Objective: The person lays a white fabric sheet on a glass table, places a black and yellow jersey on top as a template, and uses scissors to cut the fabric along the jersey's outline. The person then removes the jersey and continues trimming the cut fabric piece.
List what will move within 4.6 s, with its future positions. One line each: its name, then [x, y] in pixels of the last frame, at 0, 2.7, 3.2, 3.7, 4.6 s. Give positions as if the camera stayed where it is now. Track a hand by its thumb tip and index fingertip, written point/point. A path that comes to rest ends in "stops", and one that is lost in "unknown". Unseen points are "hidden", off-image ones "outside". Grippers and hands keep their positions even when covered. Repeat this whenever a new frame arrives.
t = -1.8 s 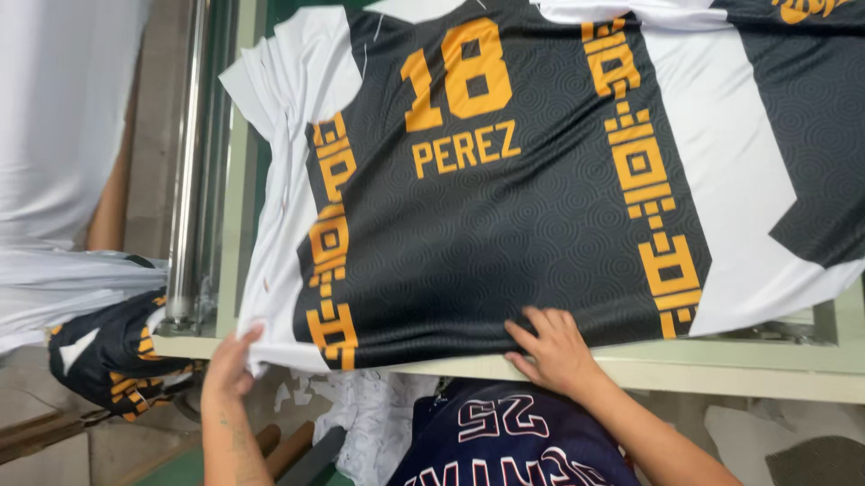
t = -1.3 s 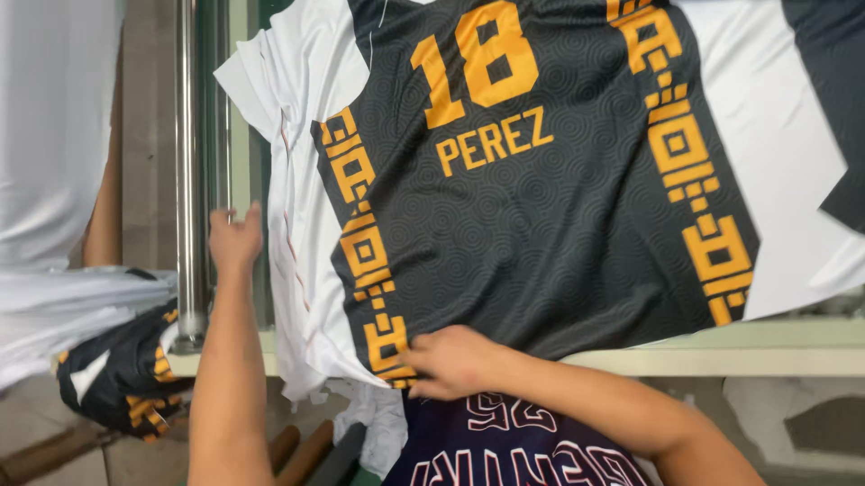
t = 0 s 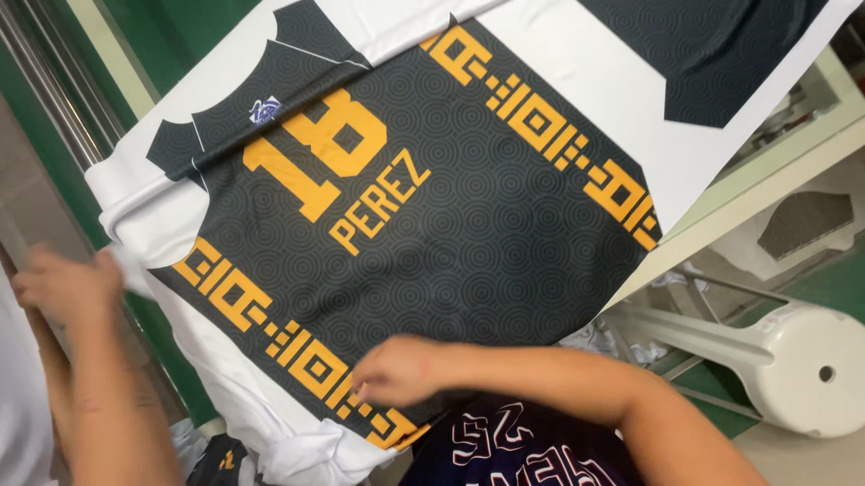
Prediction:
white fabric sheet printed with black and yellow jersey panels: [432, 216] [478, 133] [460, 147] [448, 166] [421, 206]
left hand: [112, 248]/[49, 237] [628, 222]/[616, 188] [518, 327]/[493, 299] [264, 349]/[231, 367] [184, 291]/[196, 284]

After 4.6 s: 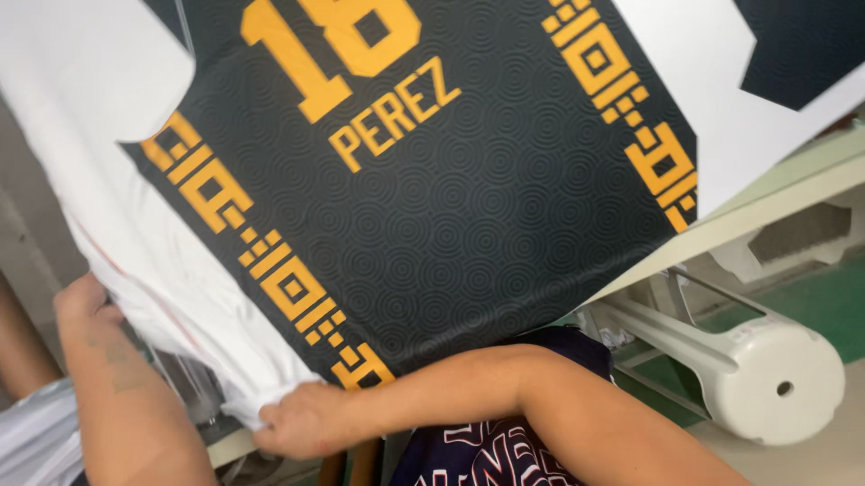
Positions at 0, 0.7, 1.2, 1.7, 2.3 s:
white fabric sheet printed with black and yellow jersey panels: [406, 189] [507, 101] [577, 64] [612, 70] [608, 106]
left hand: [101, 244]/[120, 236] outside outside outside [601, 256]/[598, 251]
right hand: [283, 445]/[280, 434] [542, 247]/[549, 244] [678, 170]/[678, 173] [752, 112]/[754, 118] [803, 68]/[810, 70]

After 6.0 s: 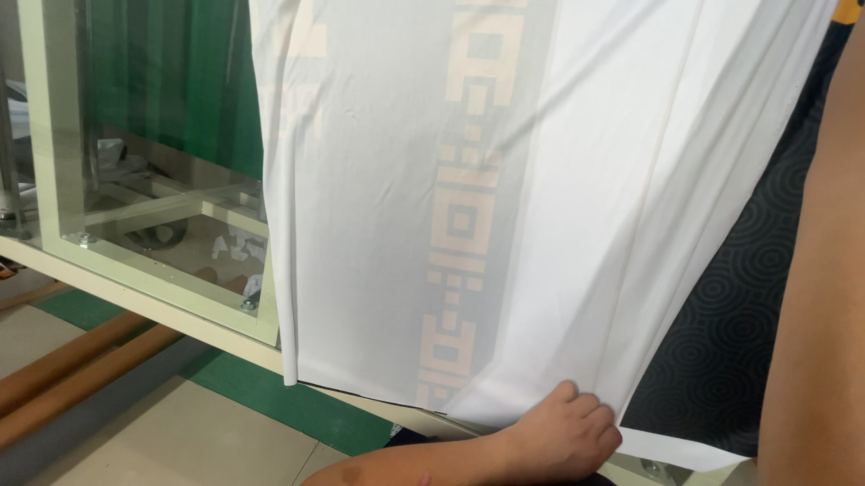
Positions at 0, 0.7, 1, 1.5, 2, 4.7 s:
white fabric sheet printed with black and yellow jersey panels: [527, 203] [540, 229] [546, 254] [542, 267] [538, 257] [523, 103]
left hand: [602, 449]/[596, 441] [293, 314]/[273, 315] [295, 308]/[283, 306] [298, 313]/[290, 314] [279, 298]/[279, 301] outside

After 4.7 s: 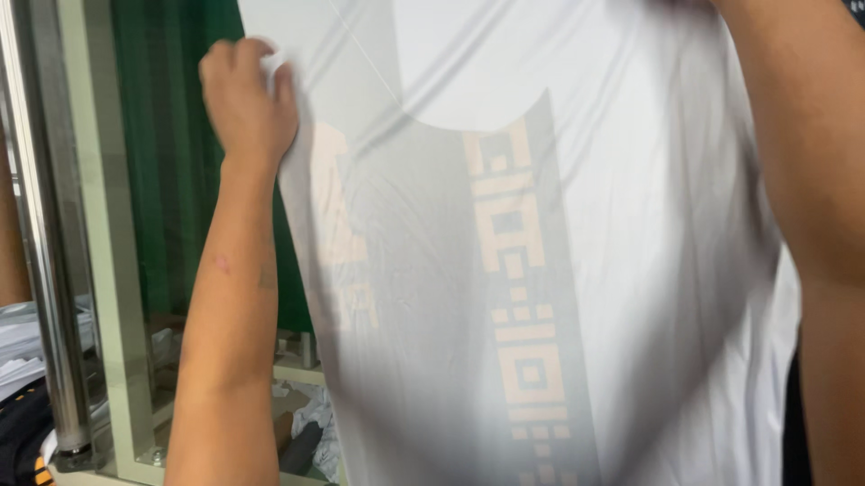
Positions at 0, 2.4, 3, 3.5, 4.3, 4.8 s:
white fabric sheet printed with black and yellow jersey panels: [541, 243] [546, 252] [590, 313] [586, 318] [600, 384] [593, 383]
left hand: [284, 61]/[272, 38] [325, 38]/outside [420, 448]/[395, 403] [380, 469]/[350, 440] outside outside

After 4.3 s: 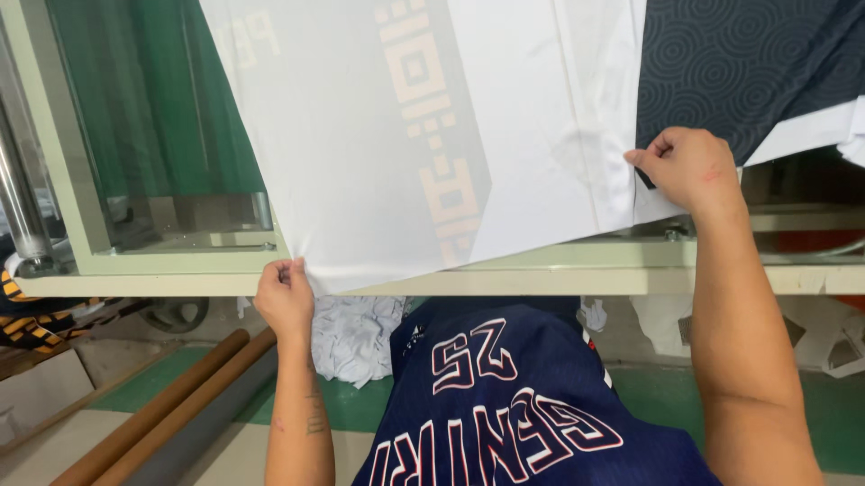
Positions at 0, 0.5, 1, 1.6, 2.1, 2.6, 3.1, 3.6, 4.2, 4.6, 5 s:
white fabric sheet printed with black and yellow jersey panels: [500, 128] [495, 130] [490, 124] outside outside outside [551, 86] [490, 80] [429, 99] [420, 120] [416, 122]
black scissors: hidden hidden hidden outside hidden hidden hidden hidden [475, 377] [453, 354] [472, 324]
left hand: [299, 260]/[291, 266] [289, 260]/[286, 266] [295, 261]/[283, 262] [325, 233]/[316, 218] [442, 249]/[432, 239] [461, 271]/[453, 261] [477, 286]/[472, 274] [357, 243]/[345, 213] [353, 265]/[351, 228] [360, 261]/[355, 222] [369, 262]/[363, 224]
right hand: [628, 156]/[653, 161] [621, 160]/[647, 167] [630, 154]/[653, 152] [789, 247]/[797, 256] outside outside unknown

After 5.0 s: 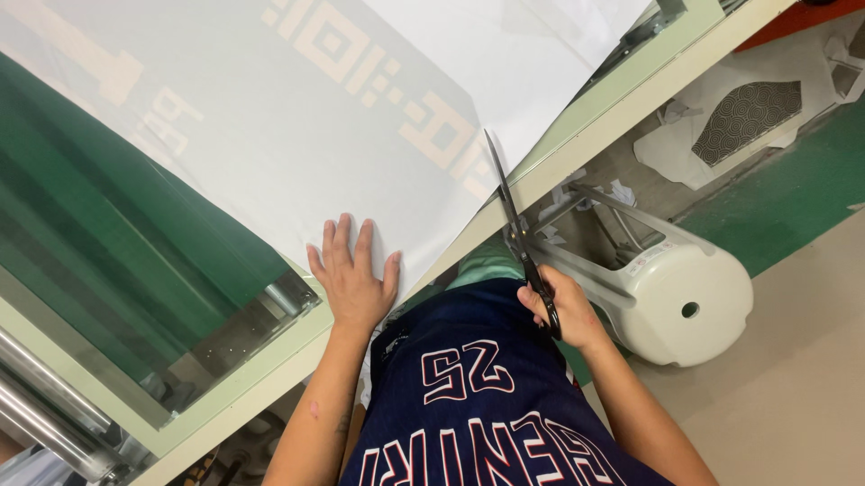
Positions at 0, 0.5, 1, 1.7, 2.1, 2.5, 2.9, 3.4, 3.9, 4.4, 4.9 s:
white fabric sheet printed with black and yellow jersey panels: [351, 108] [352, 113] [360, 114] [371, 122] [396, 84] [416, 80] [420, 87] [428, 91] [413, 48] [403, 8] [401, 17]
black scissors: [523, 243] [520, 244] [526, 236] [521, 219] [558, 188] [544, 166] [536, 165] [534, 165] [519, 138] [493, 118] [467, 89]
left hand: [396, 255]/[368, 224] [397, 261]/[369, 230] [403, 264]/[373, 232] [406, 270]/[376, 238] [418, 259]/[383, 226] [424, 223]/[365, 208] [427, 225]/[371, 210] [425, 223]/[370, 208] [426, 218]/[370, 202] [426, 215]/[371, 200] [382, 155]/[325, 134]
right hand: [517, 290]/[530, 296] [517, 292]/[531, 299] [525, 288]/[532, 292] [514, 267]/[531, 279] [569, 236]/[588, 242] [564, 217]/[587, 212] [554, 215]/[573, 214] [551, 214]/[575, 217] [535, 181]/[557, 188] [509, 166]/[544, 170] [484, 136]/[513, 148]

